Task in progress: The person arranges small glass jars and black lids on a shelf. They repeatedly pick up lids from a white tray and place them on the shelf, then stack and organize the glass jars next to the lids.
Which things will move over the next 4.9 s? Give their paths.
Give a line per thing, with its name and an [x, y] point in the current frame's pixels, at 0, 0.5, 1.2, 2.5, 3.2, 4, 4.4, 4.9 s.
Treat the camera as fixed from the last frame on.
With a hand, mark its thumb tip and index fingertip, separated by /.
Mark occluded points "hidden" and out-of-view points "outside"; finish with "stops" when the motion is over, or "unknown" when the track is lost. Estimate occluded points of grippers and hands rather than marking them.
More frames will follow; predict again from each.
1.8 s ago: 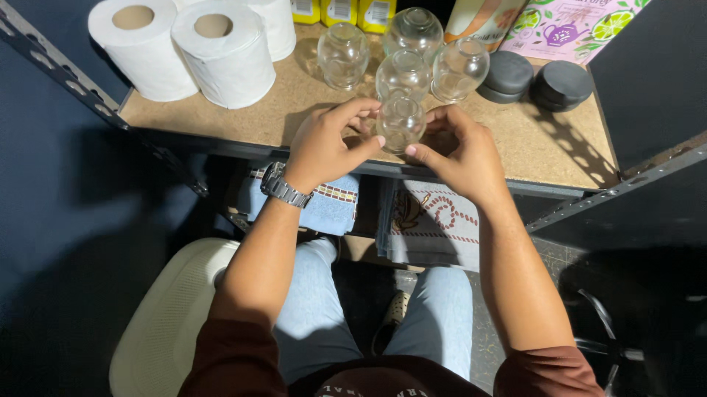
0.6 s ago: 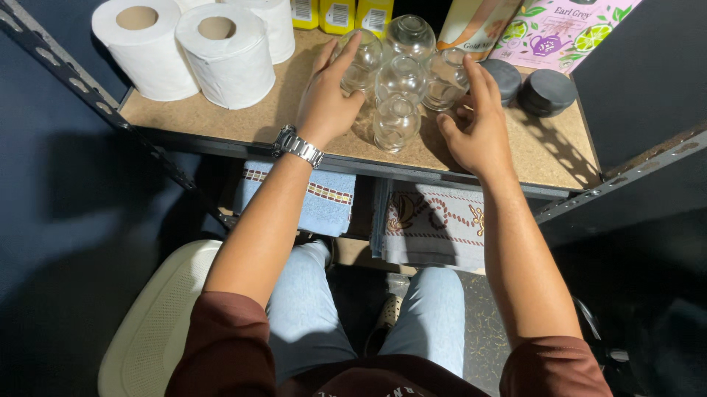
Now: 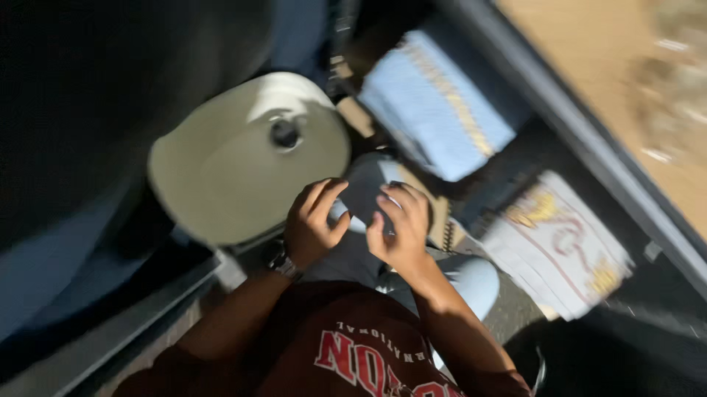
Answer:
round black lid: [285, 132] [285, 136] [280, 131] outside outside outside outside outside
left hand: [349, 208]/[344, 184] [291, 138]/[276, 149] [286, 156]/[270, 125] outside outside outside outside outside
right hand: [375, 214]/[377, 201] [299, 197]/[300, 177] [289, 186]/[292, 172] outside outside outside outside outside

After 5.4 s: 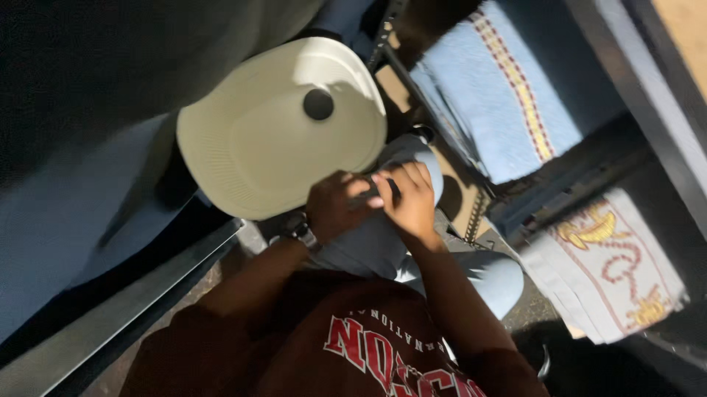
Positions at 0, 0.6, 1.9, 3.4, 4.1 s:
round black lid: [318, 105] [319, 107] [566, 252] outside outside
left hand: [380, 199]/[369, 187] [336, 123]/[303, 100] [543, 295]/[596, 225] outside outside
right hand: [375, 175]/[384, 177] [334, 152]/[342, 141] [550, 297]/[615, 267] outside outside

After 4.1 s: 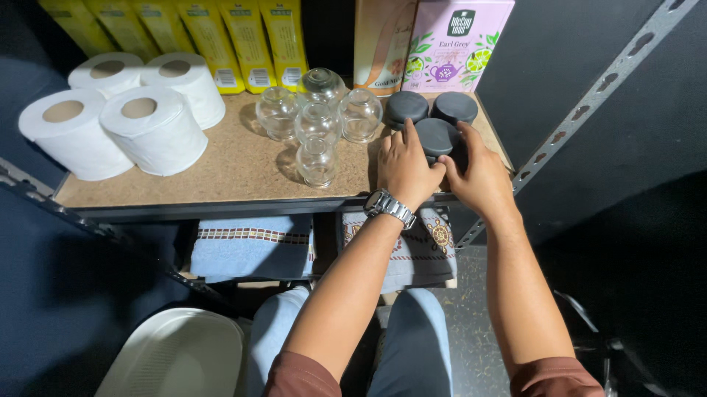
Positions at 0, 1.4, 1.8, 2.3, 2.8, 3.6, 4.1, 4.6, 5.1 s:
left hand: [438, 164]/[408, 120] [448, 161]/[389, 110] [449, 162]/[389, 112] [452, 160]/[404, 109] [449, 155]/[408, 106] [450, 160]/[402, 117] [448, 169]/[407, 117] [447, 184]/[411, 119] [439, 191]/[416, 134]
right hand: [443, 159]/[459, 123] [470, 105]/[485, 104] [466, 108]/[486, 104] [474, 106]/[486, 103] [503, 93]/[498, 95] [504, 105]/[496, 104] [509, 108]/[498, 108] [442, 136]/[466, 125] [426, 165]/[460, 129]

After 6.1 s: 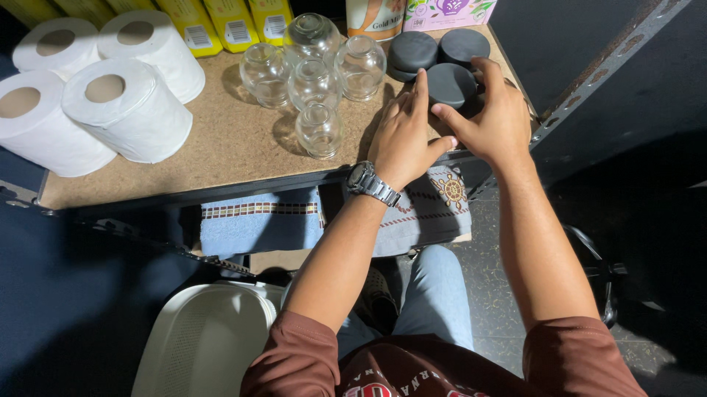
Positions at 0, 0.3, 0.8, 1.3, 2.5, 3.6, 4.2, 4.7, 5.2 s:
right hand: [437, 107]/[473, 60] [435, 107]/[473, 61] [436, 105]/[474, 60] [438, 110]/[479, 54] [438, 109]/[482, 53] [446, 102]/[481, 52] [450, 106]/[485, 46] [441, 104]/[479, 50] [444, 103]/[481, 54]

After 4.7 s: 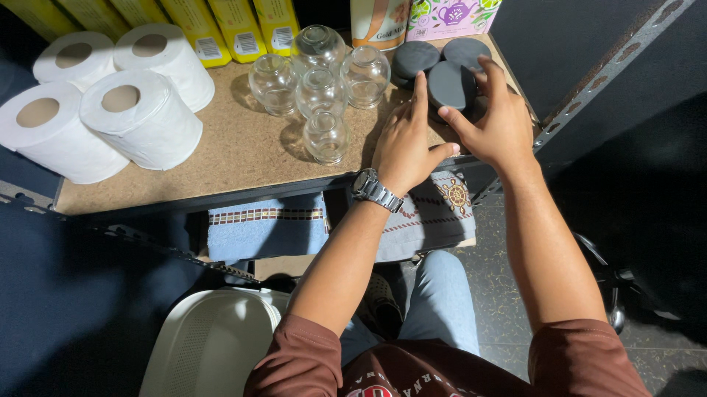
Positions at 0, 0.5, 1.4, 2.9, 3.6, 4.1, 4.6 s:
left hand: [458, 147]/[420, 73] [456, 149]/[419, 73] [456, 148]/[419, 73] [455, 150]/[420, 80] [455, 150]/[419, 79] [454, 148]/[421, 90] [451, 146]/[421, 91]
right hand: [444, 110]/[481, 58] [447, 109]/[482, 62] [443, 111]/[480, 62] [443, 116]/[479, 68] [442, 119]/[478, 71] [438, 127]/[478, 72] [436, 124]/[474, 72]

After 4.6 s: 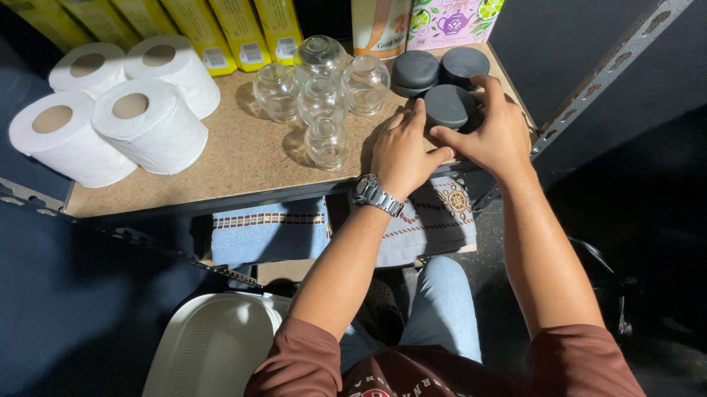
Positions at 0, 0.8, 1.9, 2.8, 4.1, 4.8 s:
left hand: [450, 153]/[420, 100] [444, 136]/[420, 97] [443, 132]/[417, 91] [442, 133]/[409, 87] [451, 130]/[404, 85] [416, 167]/[413, 137]
right hand: [435, 132]/[472, 81] [490, 10]/[475, 31] [411, 35]/[429, 42] [402, 25]/[427, 26] [492, 32]/[504, 30] [451, 105]/[487, 67]

